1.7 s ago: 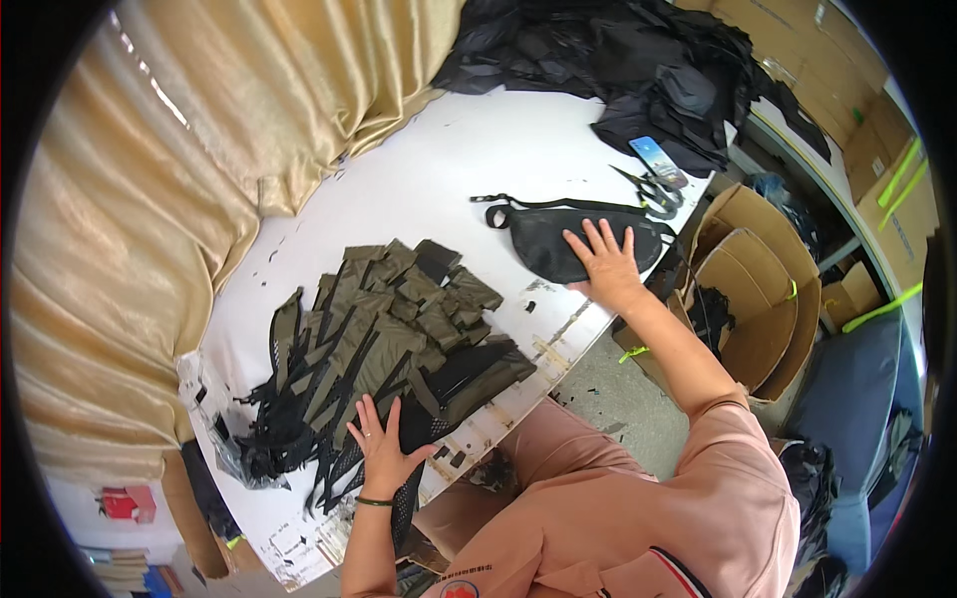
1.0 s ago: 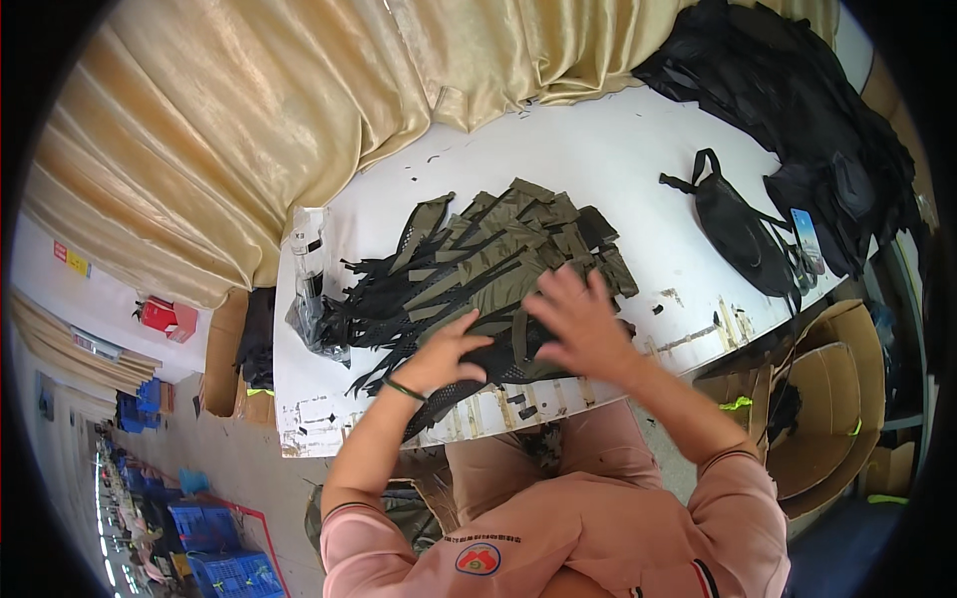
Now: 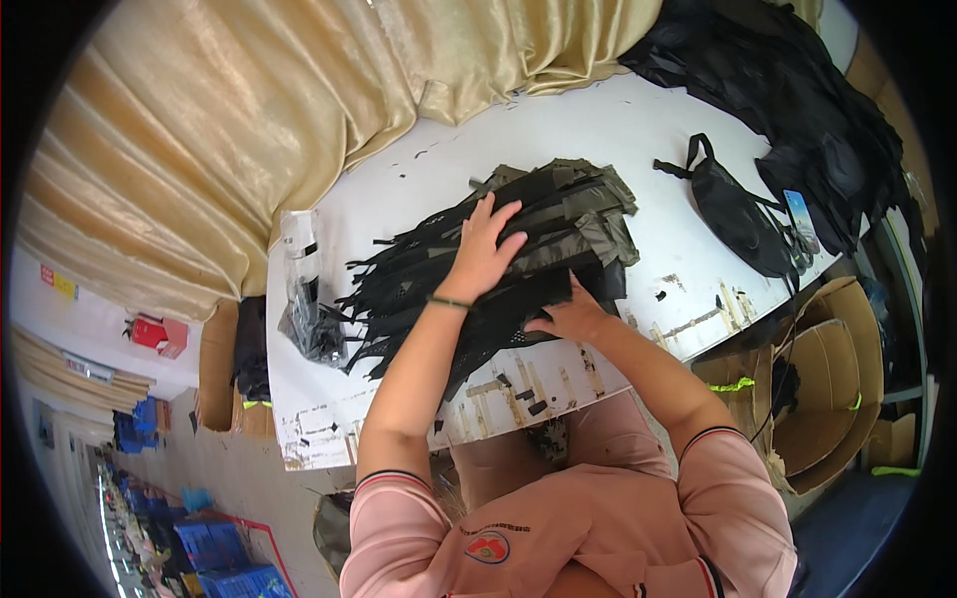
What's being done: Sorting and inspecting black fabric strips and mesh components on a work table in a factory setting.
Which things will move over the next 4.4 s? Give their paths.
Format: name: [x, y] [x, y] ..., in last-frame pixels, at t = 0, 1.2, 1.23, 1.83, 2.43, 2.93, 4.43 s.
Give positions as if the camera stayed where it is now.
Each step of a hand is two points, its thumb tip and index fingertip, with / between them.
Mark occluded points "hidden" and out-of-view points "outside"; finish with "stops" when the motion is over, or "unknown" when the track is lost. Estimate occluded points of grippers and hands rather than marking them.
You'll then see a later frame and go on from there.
olive and black mesh strap: hidden [536, 392] [537, 389] [565, 405] [544, 414] [545, 412] [595, 459]
olive and black mesh strap: hidden hidden hidden [539, 334] [539, 334] [539, 334] [598, 378]
left hand: [523, 245]/[519, 209] [549, 356]/[555, 347] [550, 359]/[554, 351] [563, 395]/[553, 396] [548, 392]/[555, 383] [562, 392]/[557, 393] [610, 379]/[600, 370]
right hand: [532, 333]/[523, 292] [556, 367]/[565, 341] [559, 368]/[567, 341] [570, 352]/[579, 356] [576, 400]/[570, 396] [578, 388]/[575, 370] [623, 343]/[629, 340]

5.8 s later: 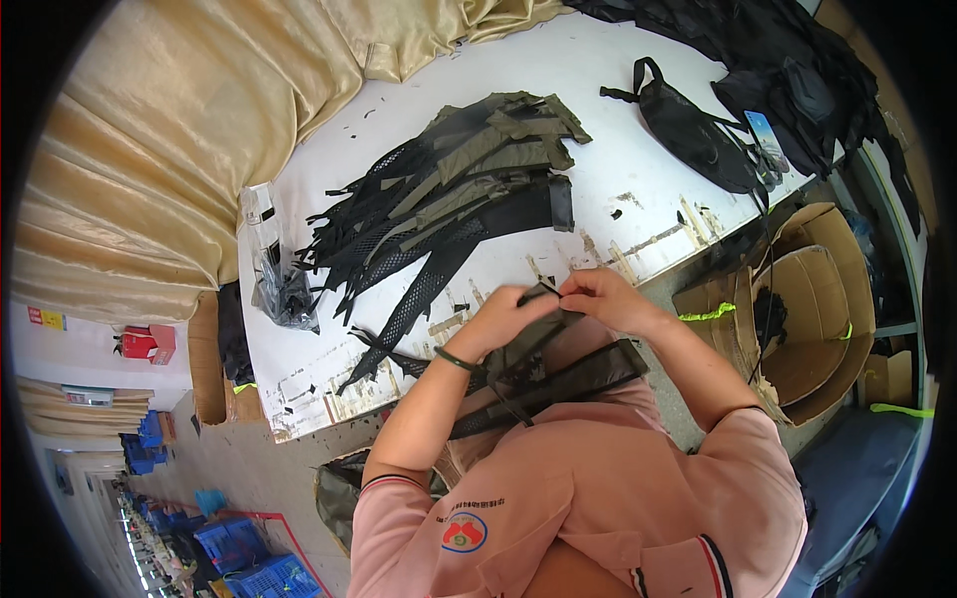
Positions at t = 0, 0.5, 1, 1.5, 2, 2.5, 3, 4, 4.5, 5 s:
olive and black mesh strap: [526, 341] [544, 391] [549, 389] [549, 389] [549, 389] [549, 389] [549, 389] hidden hidden hidden
olive and black mesh strap: [490, 220] [490, 220] [537, 280] [542, 317] [532, 323] [532, 318] [518, 334] [542, 389] [533, 381] [533, 381]
left hand: [552, 309]/[549, 311] [493, 431]/[480, 418] [538, 277]/[536, 279] [548, 310]/[537, 307] [542, 310]/[546, 299] [553, 308]/[554, 308] [537, 301]/[543, 317] [468, 409]/[463, 395] [469, 258]/[443, 226] [482, 297]/[469, 292]
right hand: [568, 304]/[567, 300] [587, 240]/[601, 239] [555, 270]/[567, 261] [557, 277]/[561, 273] [570, 294]/[559, 301] [576, 281]/[581, 269] [583, 276]/[583, 271] [625, 339]/[634, 325] [514, 227]/[511, 174] [529, 256]/[540, 220]

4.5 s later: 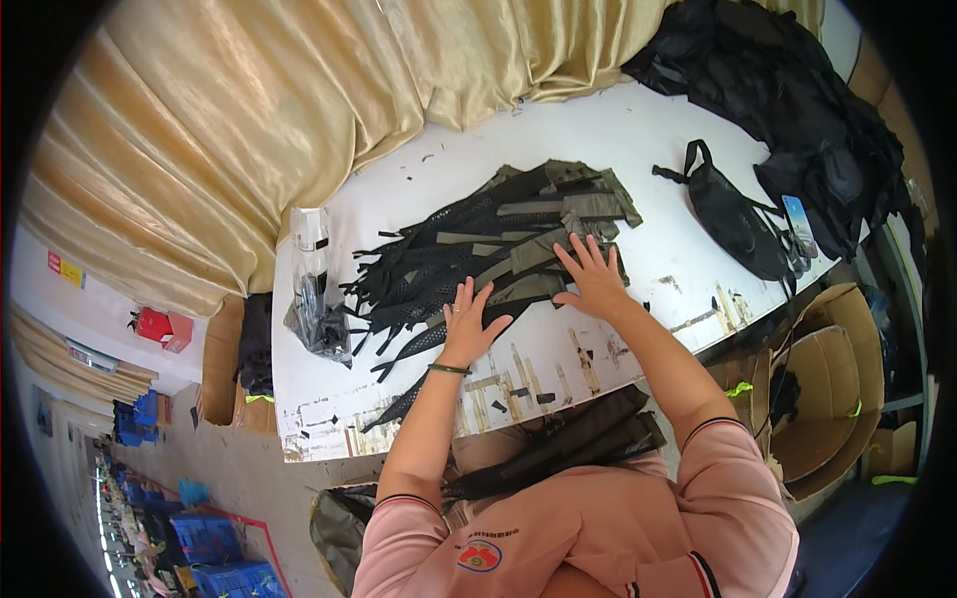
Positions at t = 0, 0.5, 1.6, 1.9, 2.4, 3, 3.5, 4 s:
olive and black mesh strap: hidden [538, 349] [562, 396] [549, 395] [544, 401] [564, 441] [560, 446] hidden
olive and black mesh strap: hidden hidden hidden hidden hidden hidden [504, 319] [558, 388]
left hand: [511, 319]/[490, 284] [522, 361]/[511, 355] [571, 379]/[562, 377] [561, 365]/[565, 361] [573, 372]/[572, 377] [510, 473]/[503, 468] [496, 352]/[502, 334] [565, 356]/[559, 358]
right hand: [557, 295]/[561, 243] [571, 328]/[586, 294] [577, 358]/[578, 370] [586, 390]/[567, 390] [589, 359]/[594, 349] [622, 311]/[632, 310] [563, 346]/[565, 325] [580, 354]/[578, 330]

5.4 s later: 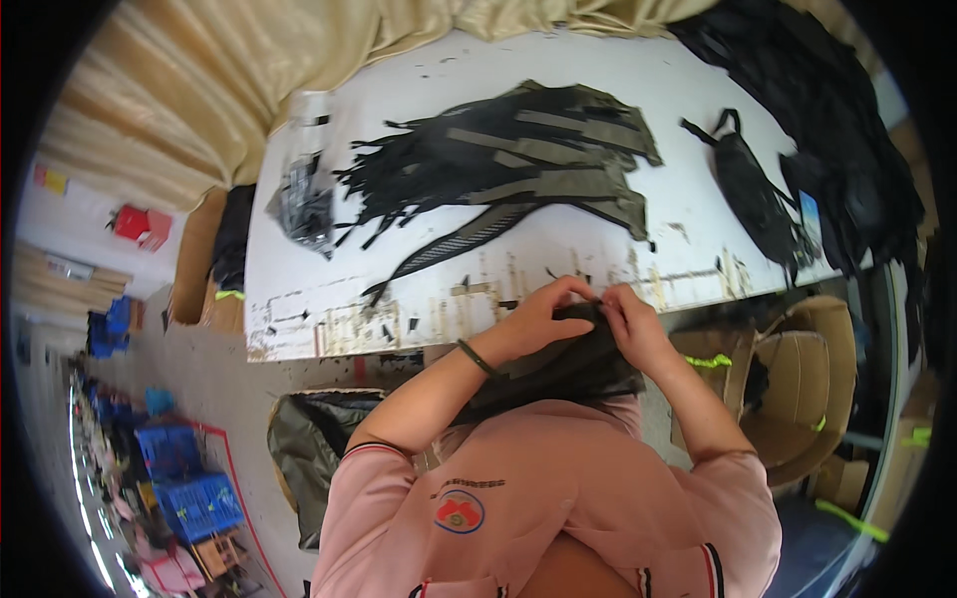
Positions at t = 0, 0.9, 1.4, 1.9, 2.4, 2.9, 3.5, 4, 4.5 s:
olive and black mesh strap: [561, 341] [576, 345] [579, 356] [608, 363] [582, 360] [582, 360] hidden hidden hidden
olive and black mesh strap: hidden [573, 188] [573, 188] [573, 188] [566, 194] [588, 286] [593, 298] [582, 294] [578, 302]
left hand: [585, 314]/[588, 307] [601, 345]/[604, 331] [607, 358]/[611, 341] [593, 388]/[606, 352] [579, 282]/[587, 255] [601, 267]/[590, 259] [597, 300]/[590, 291] [586, 276]/[595, 268] [591, 277]/[582, 290]
right hand: [606, 309]/[607, 302] [629, 300]/[633, 299] [648, 298]/[648, 294] [645, 361]/[649, 347] [609, 199]/[621, 197] [616, 271]/[621, 250] [610, 270]/[610, 283] [616, 301]/[607, 296] [611, 301]/[613, 284]

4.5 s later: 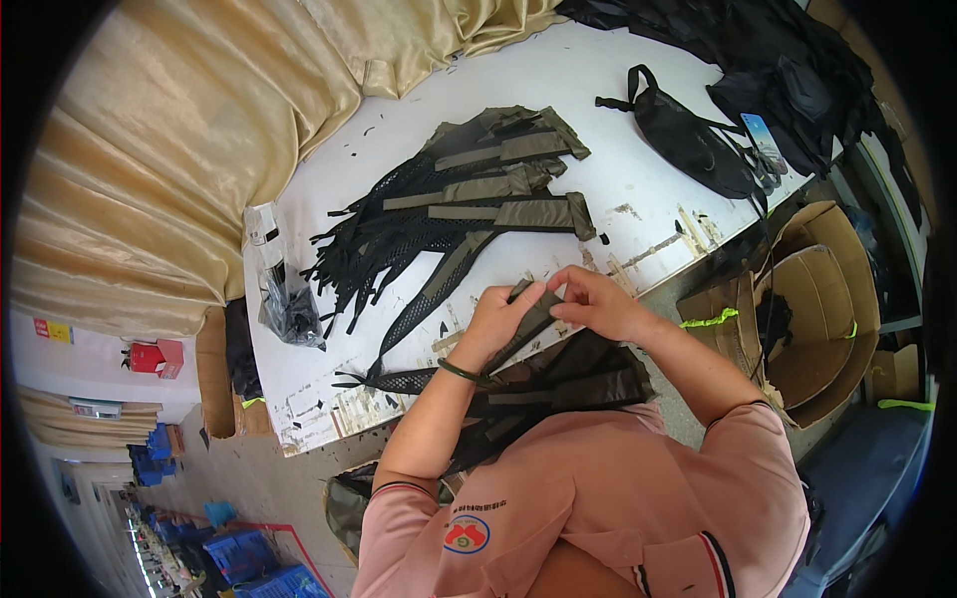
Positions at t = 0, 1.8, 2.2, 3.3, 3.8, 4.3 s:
pile of olive and black mesh straps: [441, 188] [441, 188] [441, 188] [441, 188] [433, 197] [451, 231]
olive and black mesh strap: [523, 326] [549, 388] hidden hidden hidden hidden
olive and black mesh strap: [517, 214] [518, 320] [520, 343] [541, 402] [525, 395] [525, 395]
olive and black mesh strap: hidden [471, 250] [471, 250] [471, 250] [471, 250] [477, 303]
left hand: [539, 293]/[540, 307] [528, 304]/[535, 290] [545, 315]/[547, 311] [481, 455]/[467, 451] [481, 313]/[450, 279] [457, 327]/[452, 312]
right hand: [563, 309]/[563, 292] [558, 313]/[554, 315] [575, 284]/[579, 275] [625, 370]/[626, 361] [459, 208]/[454, 158] [484, 254]/[479, 208]

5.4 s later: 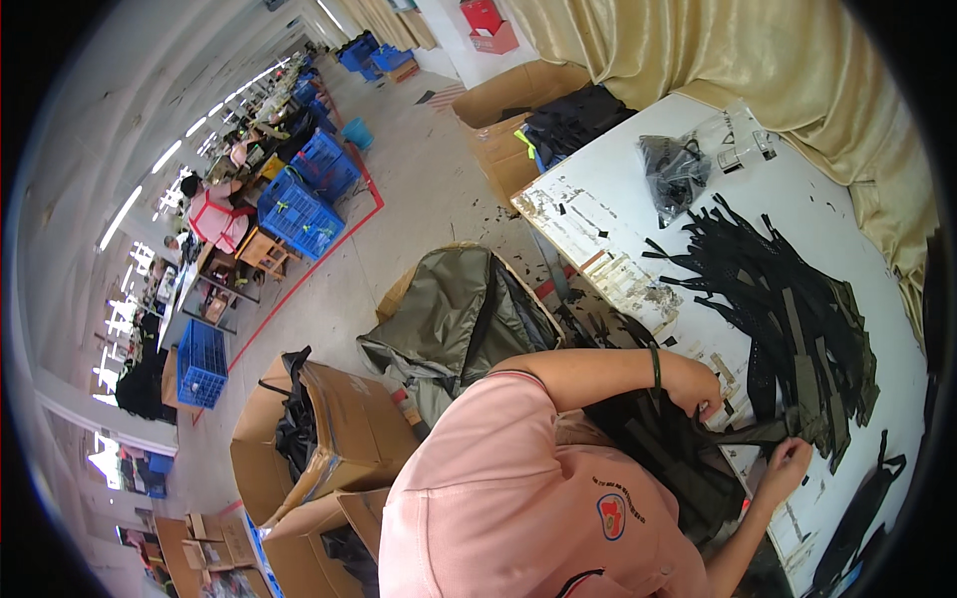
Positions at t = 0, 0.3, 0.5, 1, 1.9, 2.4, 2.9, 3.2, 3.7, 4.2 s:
olive and black mesh strap: [748, 434] [759, 440] [759, 449] [743, 451] [738, 461] [727, 451] [691, 481] [708, 485] hidden hidden
olive and black mesh strap: hidden hidden hidden hidden [780, 415] [780, 415] [780, 415] [775, 426] [761, 446] [744, 462]
left hand: [687, 428]/[705, 423] [754, 455]/[764, 434] [772, 445]/[766, 438] [742, 462]/[742, 445] [745, 443]/[757, 451] [750, 447]/[736, 454] [667, 477]/[670, 470] [735, 450]/[766, 438] [762, 457]/[759, 453] [737, 469]/[740, 457]
right hand: [790, 444]/[791, 447] [782, 452]/[786, 452] [773, 457]/[787, 444] [761, 456]/[764, 453] [750, 474]/[746, 466] [766, 475]/[775, 473] [758, 490]/[775, 481] [765, 458]/[773, 451] [762, 468]/[786, 458] [764, 469]/[766, 470]

